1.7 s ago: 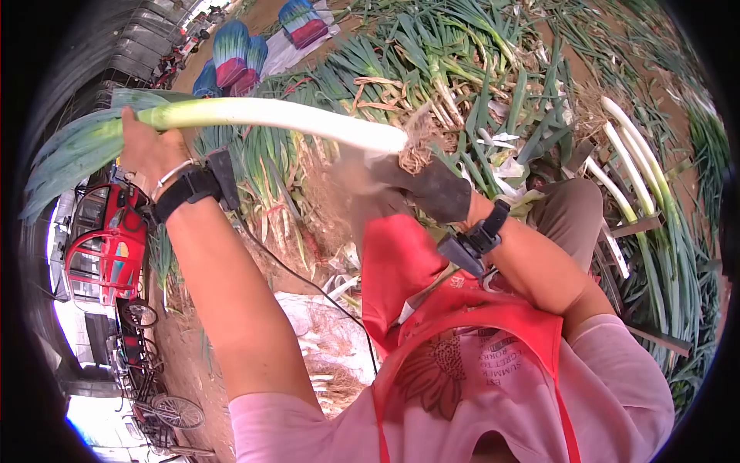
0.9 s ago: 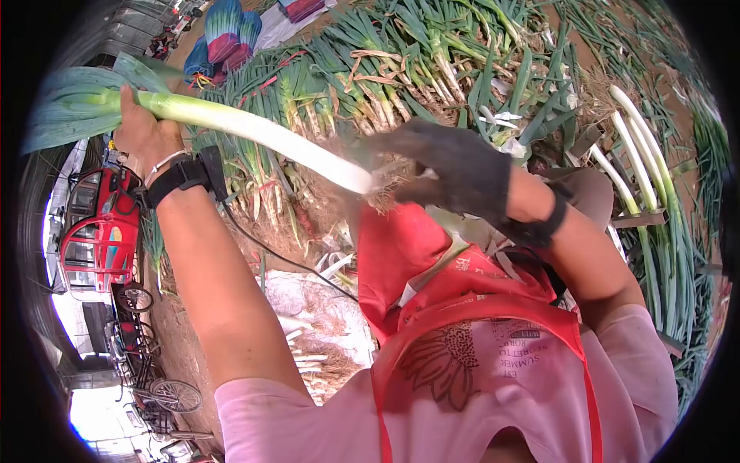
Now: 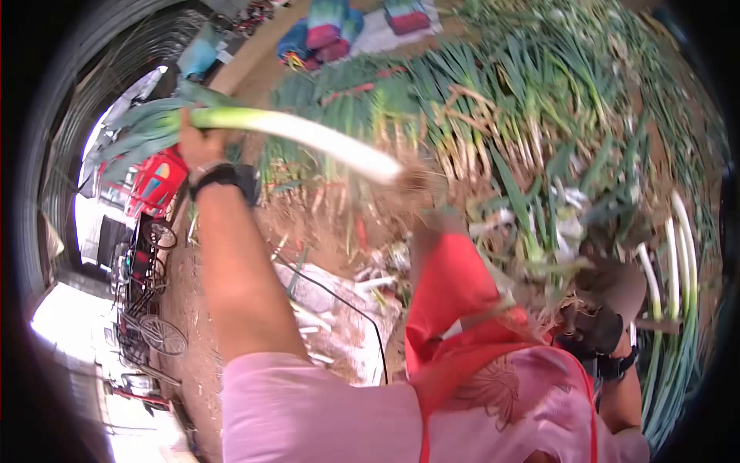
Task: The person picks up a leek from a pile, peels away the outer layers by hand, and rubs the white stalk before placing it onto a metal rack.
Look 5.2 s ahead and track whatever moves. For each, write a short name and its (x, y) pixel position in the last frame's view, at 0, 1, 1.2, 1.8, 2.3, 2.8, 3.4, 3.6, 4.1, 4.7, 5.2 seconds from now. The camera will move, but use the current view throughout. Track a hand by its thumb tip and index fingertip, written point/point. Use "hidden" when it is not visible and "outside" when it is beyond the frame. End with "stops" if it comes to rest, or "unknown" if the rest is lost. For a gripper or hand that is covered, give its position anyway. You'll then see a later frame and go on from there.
leek with a curved white stalk: (254, 120) (369, 140) (374, 174) (384, 219) (390, 213) (395, 216) (528, 123) (655, 193) (684, 262) (691, 291) hidden
left hand: (196, 106)/(199, 97) (285, 91)/(304, 81) (300, 138)/(312, 122) (288, 190)/(298, 166) (328, 181)/(305, 163) (350, 185)/(303, 168) (401, 126)/(435, 117) (560, 146)/(596, 159) (595, 214)/(587, 214) (418, 202)/(417, 199) (405, 160)/(392, 156)
right hand: (562, 316)/(553, 301) (601, 166)/(594, 171) (491, 131)/(488, 115) (512, 216)/(513, 214) (479, 216)/(482, 213) (497, 221)/(501, 208) (500, 231)/(505, 198) (611, 181)/(592, 156) unknown

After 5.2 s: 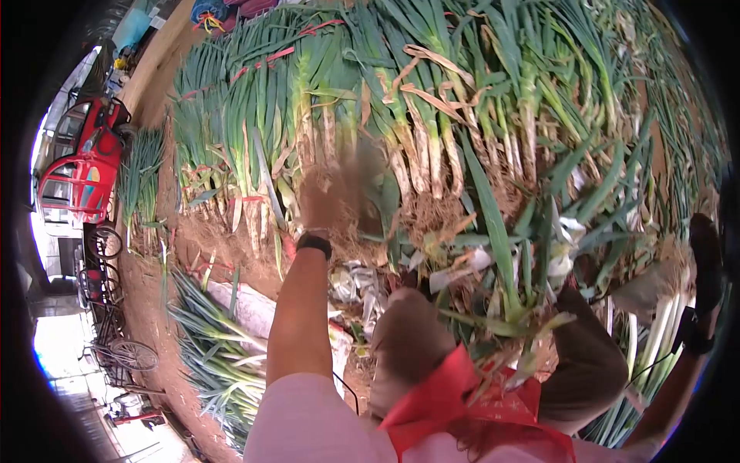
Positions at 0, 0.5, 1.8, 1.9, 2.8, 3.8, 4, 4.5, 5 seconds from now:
thick leek with fanned green leaves: (327, 102) (334, 93) (321, 121) (343, 144) outside outside outside outside (123, 296)
left hand: (336, 182)/(318, 174) (368, 158)/(347, 151) (373, 187)/(363, 192) (416, 234)/(411, 230) outside/(496, 428) outside outside unknown
right hand: (701, 267)/(707, 250) (497, 144)/(490, 131) (367, 165)/(374, 158) (372, 195)/(383, 184) outside/(493, 425) outside outside/(520, 444) outside/(511, 460) (551, 399)/(560, 385)

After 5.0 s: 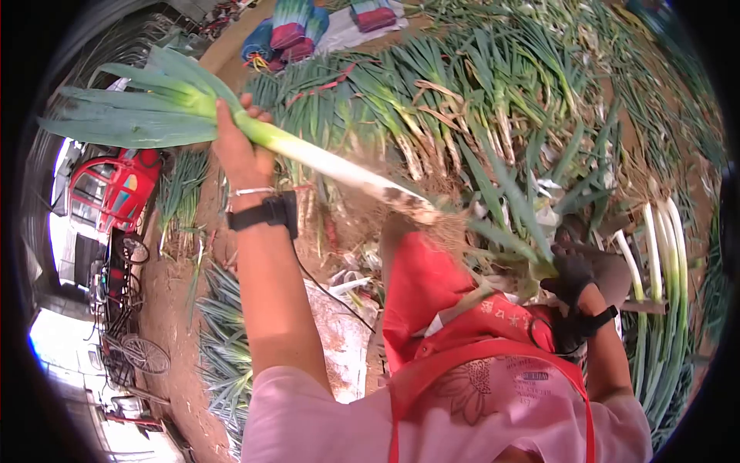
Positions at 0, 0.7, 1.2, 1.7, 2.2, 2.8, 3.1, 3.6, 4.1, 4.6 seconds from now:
thick leek with fanned green leaves: (264, 134) (323, 163) (344, 185) (344, 197) (311, 180) (288, 159) (273, 173) (312, 204) (323, 216) (329, 224)
left hand: (220, 101)/(245, 98) (212, 105)/(259, 69) (260, 124)/(290, 84) (264, 131)/(294, 84) (239, 103)/(266, 104) (225, 104)/(249, 111) (185, 134)/(228, 122) (199, 183)/(246, 148) (195, 221)/(250, 149) (230, 227)/(259, 171)
right hand: (549, 267)/(551, 250) (418, 250)/(409, 222) (414, 257)/(412, 223) (416, 262)/(423, 246) (460, 286)/(462, 284) (514, 311)/(520, 307) (511, 249)/(508, 234) (447, 244)/(443, 234) stops

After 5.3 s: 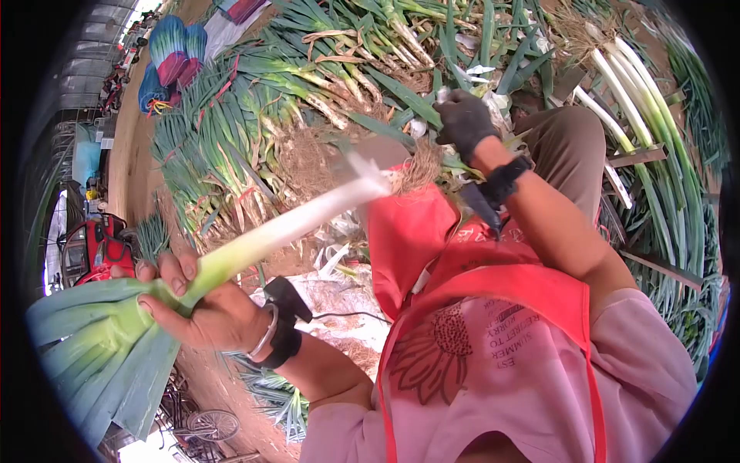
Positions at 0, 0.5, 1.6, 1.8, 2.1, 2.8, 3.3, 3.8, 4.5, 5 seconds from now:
thick leek with fanned green leaves: (229, 259) (242, 259) (218, 233) (219, 231) (218, 225) (217, 225) (206, 214) (209, 214) (192, 181) (175, 153)
left hand: (144, 298)/(134, 266) (161, 298)/(158, 271) (133, 238)/(149, 236) (135, 233)/(149, 233) (132, 226)/(148, 224) (135, 214)/(144, 225) (119, 252)/(120, 211) (120, 257)/(122, 208) (124, 210)/(112, 203) (107, 169)/(117, 122)
right hand: (434, 125)/(444, 115) (405, 147)/(406, 146) (392, 175)/(374, 164) (388, 170)/(372, 160) (398, 176)/(405, 168) (421, 143)/(419, 130) (383, 150)/(386, 147) (384, 158)/(377, 148) (394, 167)/(383, 132) (433, 174)/(431, 159)

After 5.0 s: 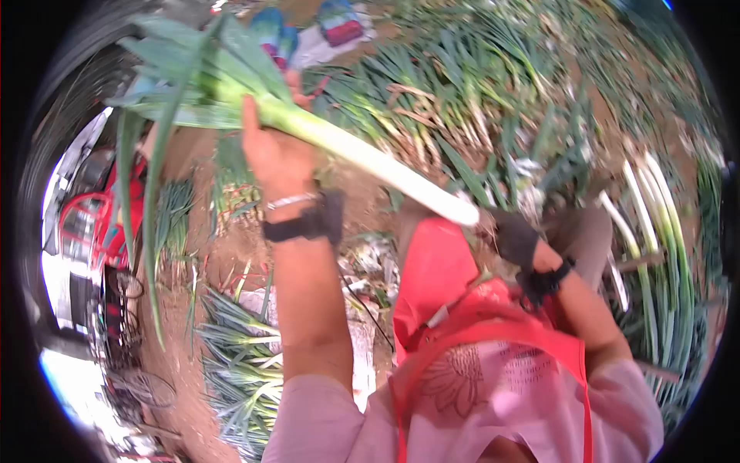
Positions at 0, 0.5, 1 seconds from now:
thick leek with fanned green leaves: (303, 125) (345, 76) (654, 69)
left hand: (240, 99)/(265, 71) (300, 26)/(289, 27) unknown
right hand: (478, 230)/(479, 219) (525, 260)/(527, 248) (710, 167)/(710, 141)

